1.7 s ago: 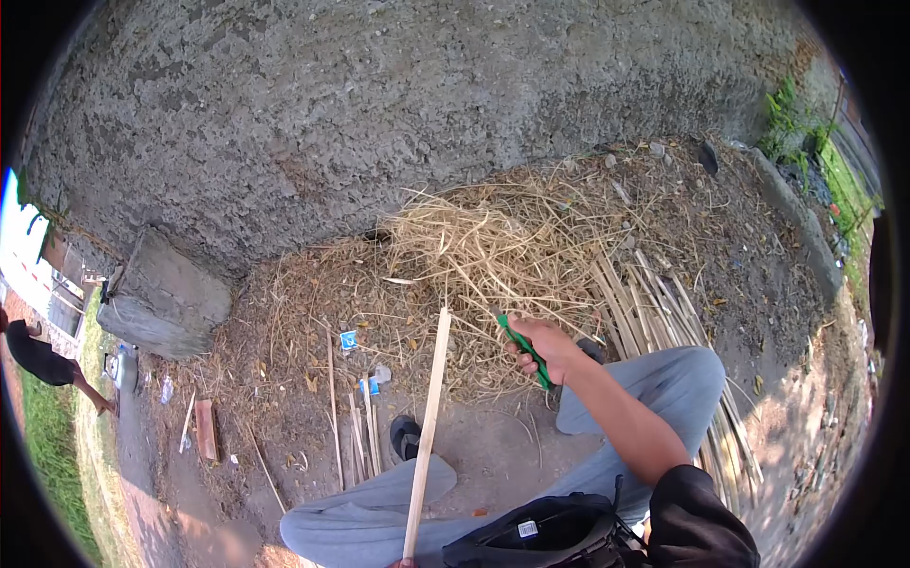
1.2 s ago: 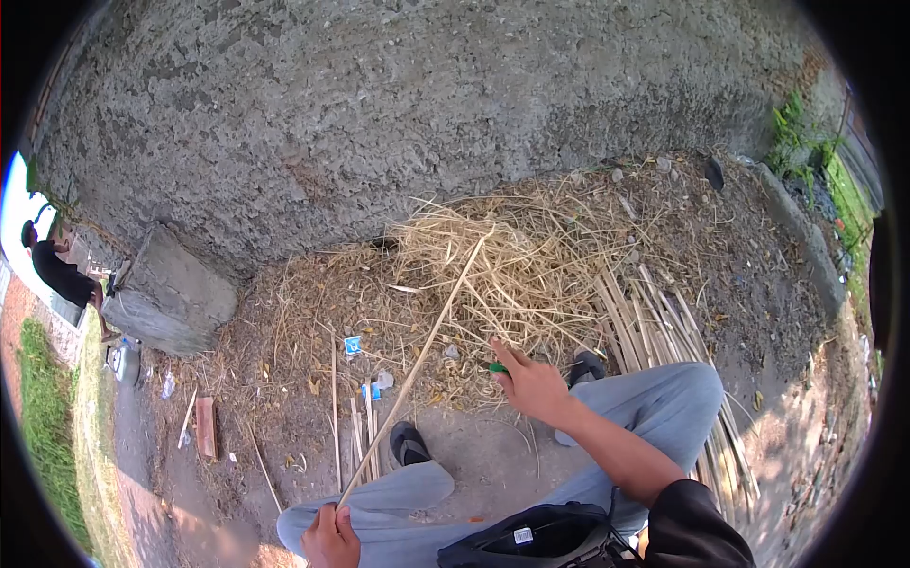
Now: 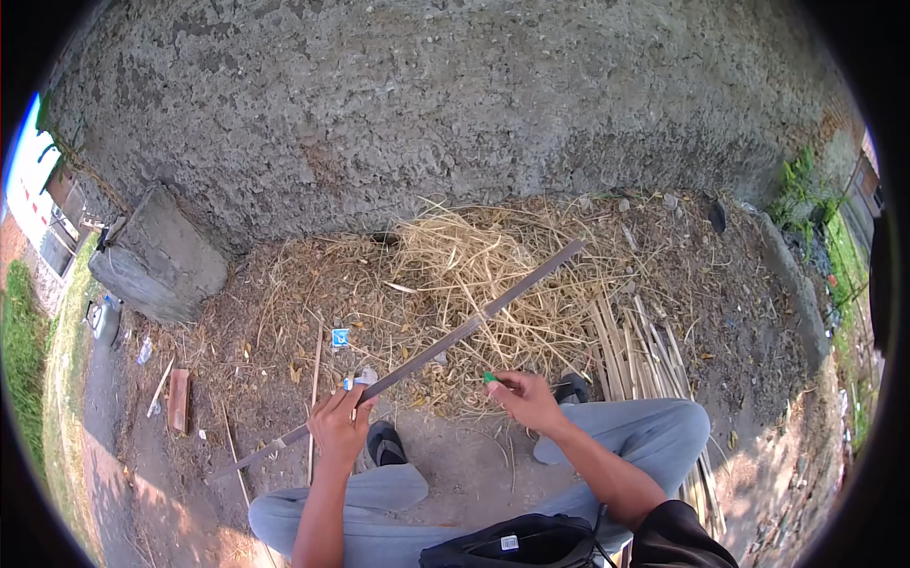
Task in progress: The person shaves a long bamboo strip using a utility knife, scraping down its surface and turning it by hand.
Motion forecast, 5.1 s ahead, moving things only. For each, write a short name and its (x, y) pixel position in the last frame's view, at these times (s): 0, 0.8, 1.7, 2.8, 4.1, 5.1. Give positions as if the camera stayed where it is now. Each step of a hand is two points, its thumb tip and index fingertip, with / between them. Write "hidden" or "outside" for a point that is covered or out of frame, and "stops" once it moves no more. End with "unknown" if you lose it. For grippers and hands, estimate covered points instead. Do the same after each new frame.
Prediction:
long bamboo strip: (404, 371) (401, 401) (416, 422) (445, 381) (437, 391) (449, 397)
green utility knife: (492, 379) (495, 408) (516, 390) (585, 349) (466, 417) (456, 426)
left hand: (374, 400)/(363, 388) (388, 420)/(379, 412) (404, 430)/(399, 417) (385, 420)/(361, 394) (426, 439)/(437, 446) (442, 454)/(442, 457)
right hand: (492, 385)/(489, 376) (466, 420)/(475, 410) (490, 381)/(500, 386) (570, 325)/(569, 342) (470, 427)/(469, 405) (458, 436)/(466, 430)

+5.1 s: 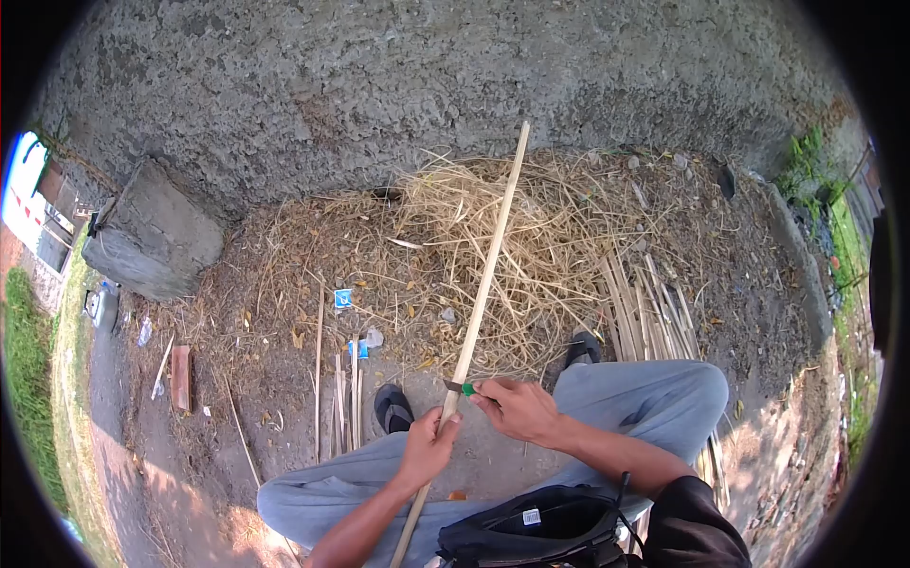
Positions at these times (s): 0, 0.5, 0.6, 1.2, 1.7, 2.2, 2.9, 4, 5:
long bamboo strip: (465, 358) (460, 362) (459, 363) (460, 358) (461, 361) (528, 385) (467, 353) (498, 354) (487, 359)
green utility knife: (473, 390) (472, 396) (470, 396) (474, 386) (477, 384) (586, 285) (510, 351) (547, 310) (533, 303)
left hand: (459, 421)/(459, 424) (447, 425)/(448, 430) (447, 426)/(448, 432) (452, 425)/(449, 432) (456, 427)/(450, 433) (485, 464)/(478, 465) (444, 429)/(449, 434) (457, 454)/(452, 460) (452, 464)/(446, 468)
right hand: (476, 401)/(485, 394) (472, 407)/(478, 397) (472, 405)/(478, 395) (476, 394)/(481, 386) (478, 393)/(484, 384) (586, 285)/(591, 295) (506, 355)/(517, 355) (543, 311)/(552, 306) (544, 296)/(551, 298)

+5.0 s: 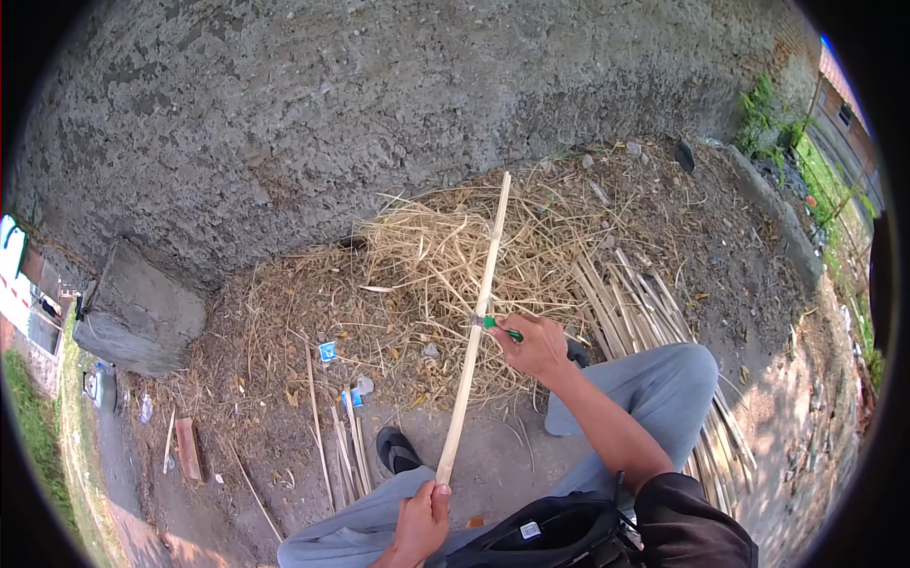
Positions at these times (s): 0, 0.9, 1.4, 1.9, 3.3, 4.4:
long bamboo strip: (464, 390) (458, 392) (470, 396) (449, 396) (425, 367) (339, 456)
green utility knife: (499, 328) (492, 355) (510, 324) (483, 359) (487, 379) (493, 389)
left hand: (449, 494)/(445, 499) (431, 518)/(429, 516) (434, 529)/(432, 526) (429, 537)/(431, 535) (422, 461)/(421, 471) (266, 510)/(240, 497)
right hand: (508, 319)/(517, 319) (488, 359)/(497, 353) (499, 333)/(510, 332) (488, 347)/(496, 343) (466, 397)/(477, 369) (496, 381)/(475, 370)

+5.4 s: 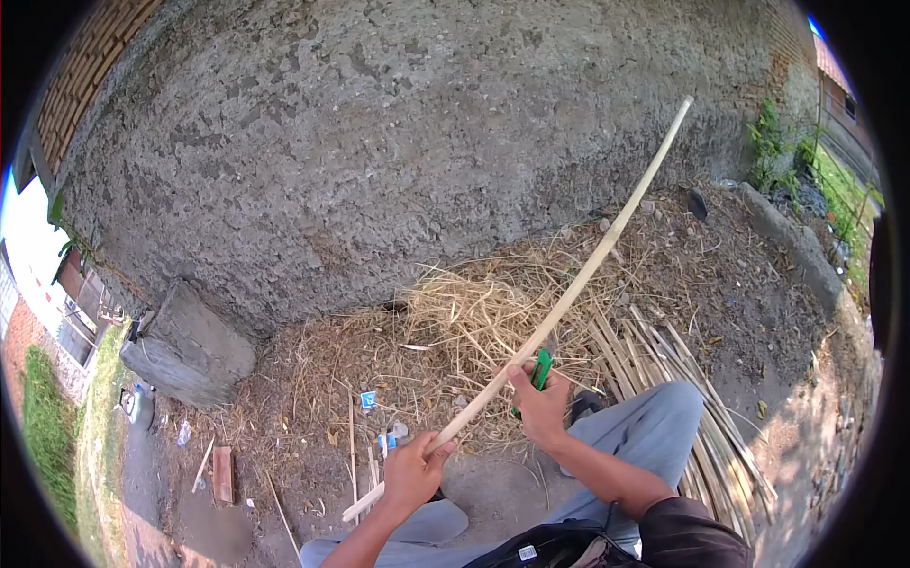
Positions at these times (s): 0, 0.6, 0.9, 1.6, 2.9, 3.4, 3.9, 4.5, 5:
long bamboo strip: (545, 329) (515, 358) (521, 371) (545, 353) (549, 341) (470, 385) (460, 407) (457, 403) (464, 396)
green utility knife: (539, 375) (522, 393) (549, 374) (571, 360) (563, 367) (481, 425) (471, 443) (470, 431) (475, 433)
left hand: (451, 448)/(439, 436) (420, 507)/(412, 495) (421, 477)/(414, 465) (408, 441)/(415, 448) (454, 441)/(450, 429) (444, 476)/(453, 483) (445, 478)/(454, 487) (442, 480)/(451, 491) (446, 483)/(452, 495)
right hand: (516, 365)/(511, 361) (488, 393)/(491, 395) (522, 365)/(523, 363) (545, 350)/(547, 348) (533, 363)/(532, 368) (479, 431)/(482, 415) (468, 450)/(473, 439) stops

